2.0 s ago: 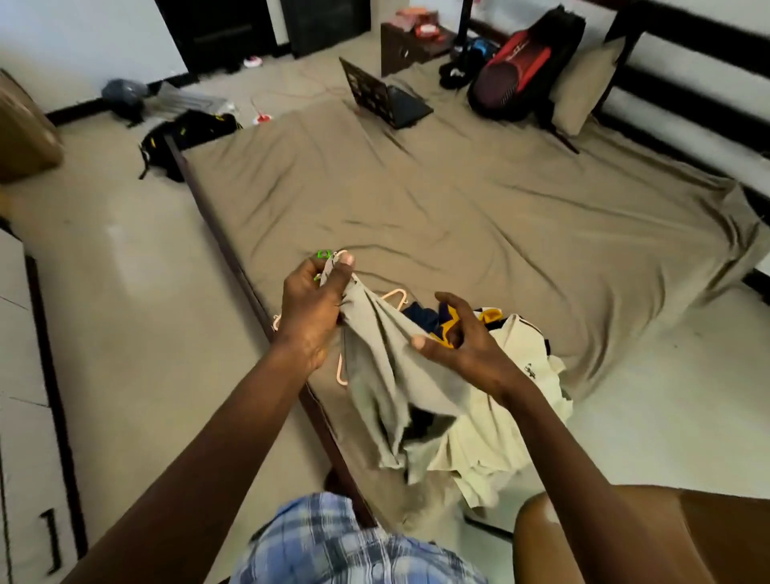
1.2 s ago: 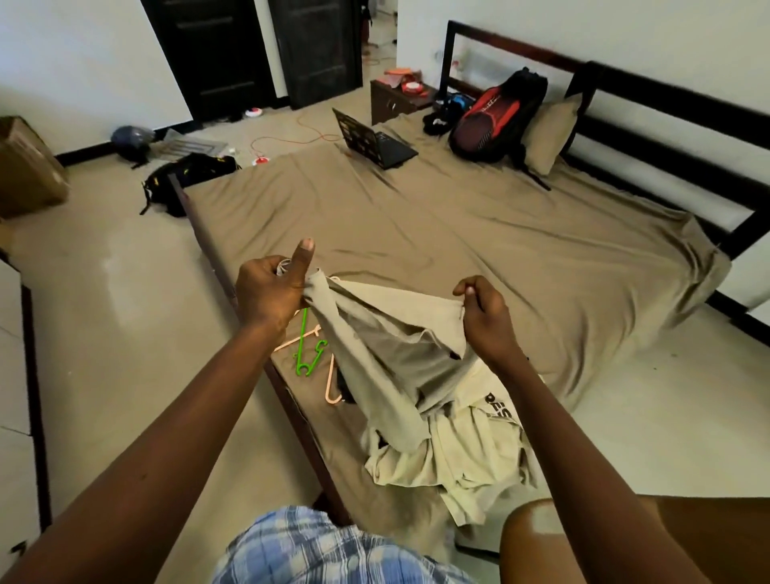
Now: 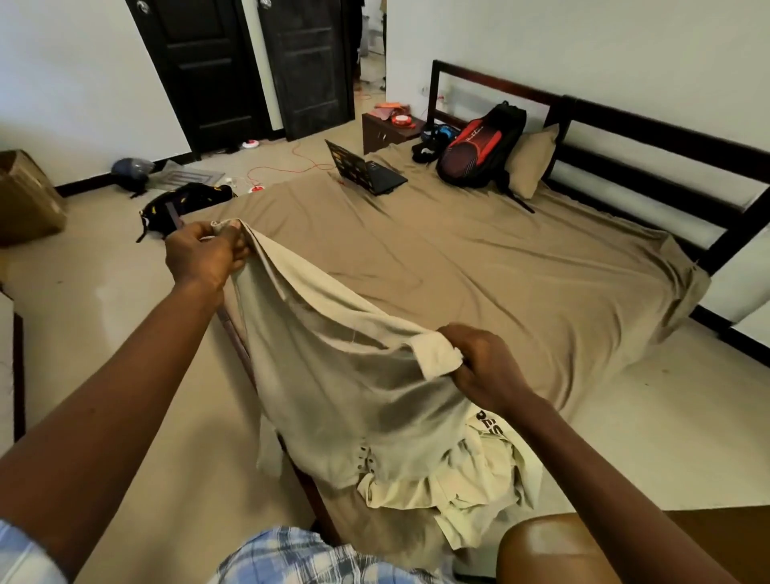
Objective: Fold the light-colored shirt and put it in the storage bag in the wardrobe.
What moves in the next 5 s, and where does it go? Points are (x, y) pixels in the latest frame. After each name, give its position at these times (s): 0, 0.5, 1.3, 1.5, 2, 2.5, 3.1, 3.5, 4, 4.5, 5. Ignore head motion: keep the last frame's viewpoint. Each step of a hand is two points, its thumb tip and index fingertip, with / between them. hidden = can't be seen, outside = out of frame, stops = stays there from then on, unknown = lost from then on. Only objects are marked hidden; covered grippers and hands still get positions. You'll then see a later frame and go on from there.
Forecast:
light grey polo shirt: (343, 367) (372, 349) (359, 358) (359, 360) (383, 255) (397, 230) (404, 387) (403, 390) (394, 395) (383, 405) (382, 397)
left hand: (234, 221)/(230, 229) (238, 223)/(234, 238) (266, 284)/(274, 279) (282, 289)/(285, 281) (311, 162)/(317, 154) (283, 217)/(290, 206) (299, 443)/(307, 438) (314, 463)/(312, 458) (342, 404)/(329, 420) (335, 419)/(328, 422) (326, 408)/(318, 423)
right hand: (444, 354)/(432, 346) (469, 317)/(469, 310) (497, 297)/(500, 300) (494, 308)/(491, 310) (503, 187)/(505, 186) (510, 243)/(507, 235) (467, 493)/(461, 482) (450, 502)/(457, 504) (383, 363)/(386, 368) (355, 335)/(356, 324) (344, 335)/(352, 333)

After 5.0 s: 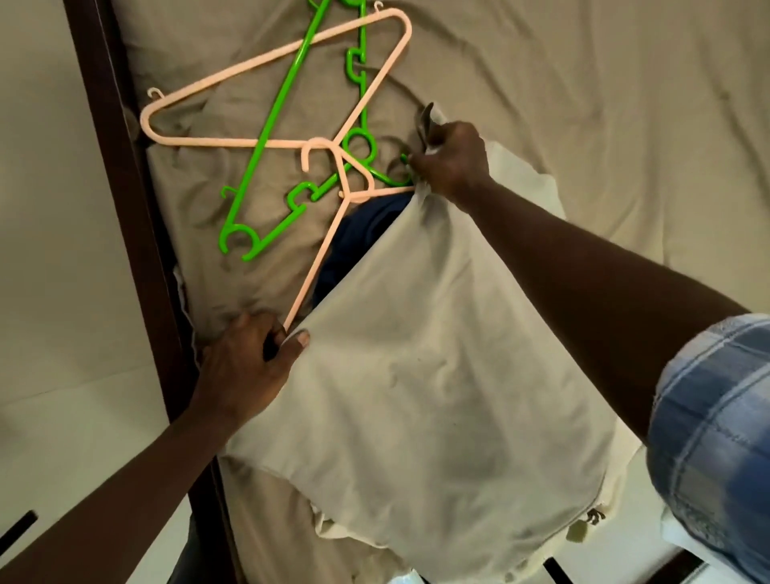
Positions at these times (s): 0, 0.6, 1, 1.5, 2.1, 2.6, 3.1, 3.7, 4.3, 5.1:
light grey polo shirt: (439, 373) (510, 392) (514, 402) (493, 413) (513, 397) (485, 368) (492, 363) (496, 362) (490, 374) (494, 373)
left hand: (305, 332)/(275, 353) (380, 485)/(408, 420) (397, 444)/(372, 419) (336, 443)/(313, 448) (483, 335)/(482, 321) (531, 208)/(491, 196) (531, 206)/(494, 196) (546, 217)/(518, 188) (572, 316)/(543, 308) (559, 305)/(554, 293)
right hand: (409, 157)/(426, 159) (593, 235)/(591, 215) (571, 294)/(579, 264) (449, 335)/(472, 286) (572, 289)/(594, 284) (562, 304)/(553, 302) (568, 270)/(565, 283) (584, 257)/(567, 276) (584, 276)/(576, 279) (595, 268)/(588, 272)

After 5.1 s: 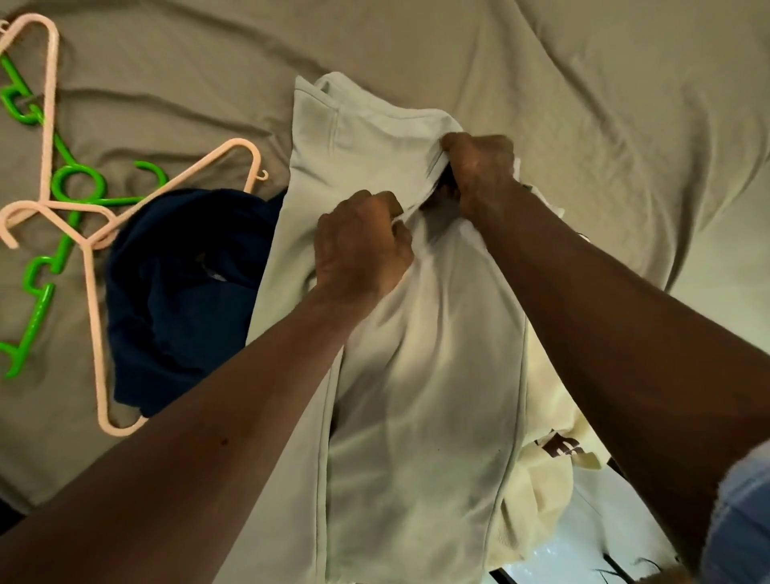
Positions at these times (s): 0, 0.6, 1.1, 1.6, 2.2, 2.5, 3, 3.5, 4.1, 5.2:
light grey polo shirt: (391, 331) (382, 325) (379, 324) (369, 320) (388, 330) (394, 334) (383, 351) (328, 363) (329, 370) (336, 353)
left hand: (397, 219)/(393, 207) (315, 217)/(289, 204) (280, 239)/(267, 251) (275, 268)/(241, 249) (380, 420)/(371, 403) (540, 504)/(472, 452) (454, 506)/(457, 508) (326, 485)/(329, 481) (310, 507)/(320, 497) (333, 267)/(327, 259)
right hand: (442, 145)/(445, 154) (334, 171)/(331, 156) (297, 91)/(298, 94) (288, 168)/(304, 128) (475, 338)/(522, 307) (520, 256)/(516, 265) (530, 206)/(524, 211) (349, 298)/(356, 266) outside/(322, 581) (374, 334)/(399, 286)

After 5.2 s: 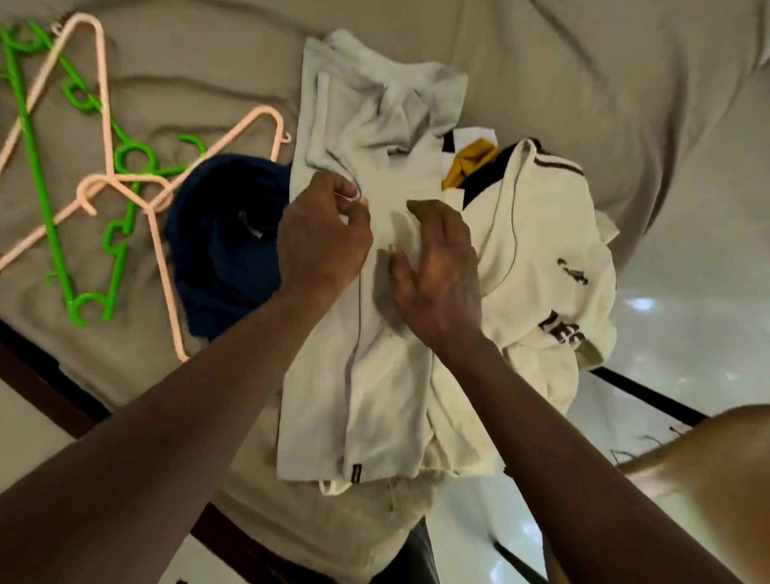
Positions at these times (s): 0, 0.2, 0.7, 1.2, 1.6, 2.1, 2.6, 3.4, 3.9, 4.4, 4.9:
light grey polo shirt: (367, 271) (372, 271) (367, 256) (367, 249) (367, 248) (366, 245) (364, 244) (366, 254) (369, 246) (368, 239) (363, 256)
left hand: (358, 197)/(352, 192) (378, 132)/(366, 116) (360, 72)/(348, 80) (366, 114)/(323, 88) (345, 121)/(315, 124) (425, 85)/(412, 90) (456, 71)/(439, 80) (344, 108)/(325, 105) (359, 130)/(335, 161) (350, 152)/(327, 170) (328, 95)/(311, 105)
right hand: (396, 250)/(414, 210) (402, 163)/(426, 134) (384, 165)/(450, 118) (403, 129)/(419, 93) (401, 136)/(442, 99) (410, 174)/(457, 138) (412, 177)/(445, 135) (385, 133)/(420, 98) (383, 133)/(419, 97) (366, 140)/(385, 101) (344, 195)/(346, 177)

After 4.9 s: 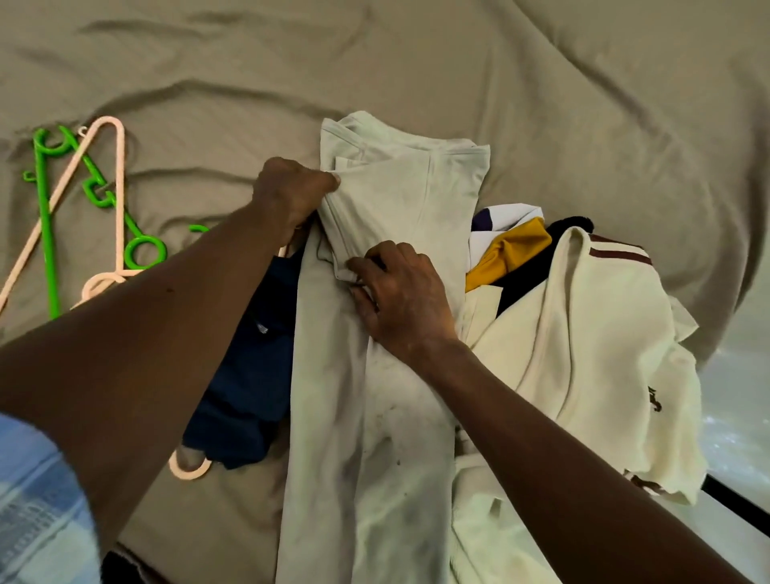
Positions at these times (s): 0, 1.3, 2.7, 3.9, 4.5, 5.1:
light grey polo shirt: (379, 349) (377, 355) (376, 375) (374, 355) (369, 369) (365, 372)
left hand: (341, 176)/(324, 186) (375, 175)/(357, 169) (293, 571)/(276, 536) (277, 474)/(292, 486) (295, 465)/(293, 468) (270, 434)/(275, 435)
right hand: (356, 285)/(359, 264) (390, 273)/(406, 237) outside (441, 510)/(448, 524) (432, 504)/(453, 558) (441, 480)/(434, 459)

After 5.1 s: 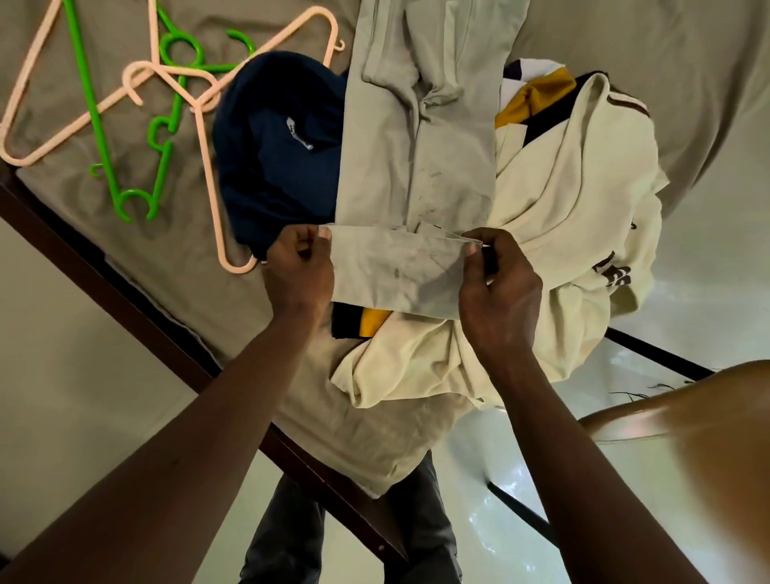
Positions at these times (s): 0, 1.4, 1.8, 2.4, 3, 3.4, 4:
light grey polo shirt: (419, 163) (433, 96) (430, 93) (430, 89) (433, 88) (472, 17) (455, 19)
left hand: (321, 227)/(322, 234) (354, 140)/(356, 145) (338, 110)/(328, 131) (332, 104)/(322, 98) (373, 190)/(393, 158) outside/(414, 18) (441, 34)/(456, 4)
right hand: (479, 241)/(470, 234) (487, 172)/(486, 190) (501, 145)/(514, 151) (506, 148)/(512, 116) (500, 138)/(513, 123) (507, 104)/(507, 82) (481, 34)/(510, 44)

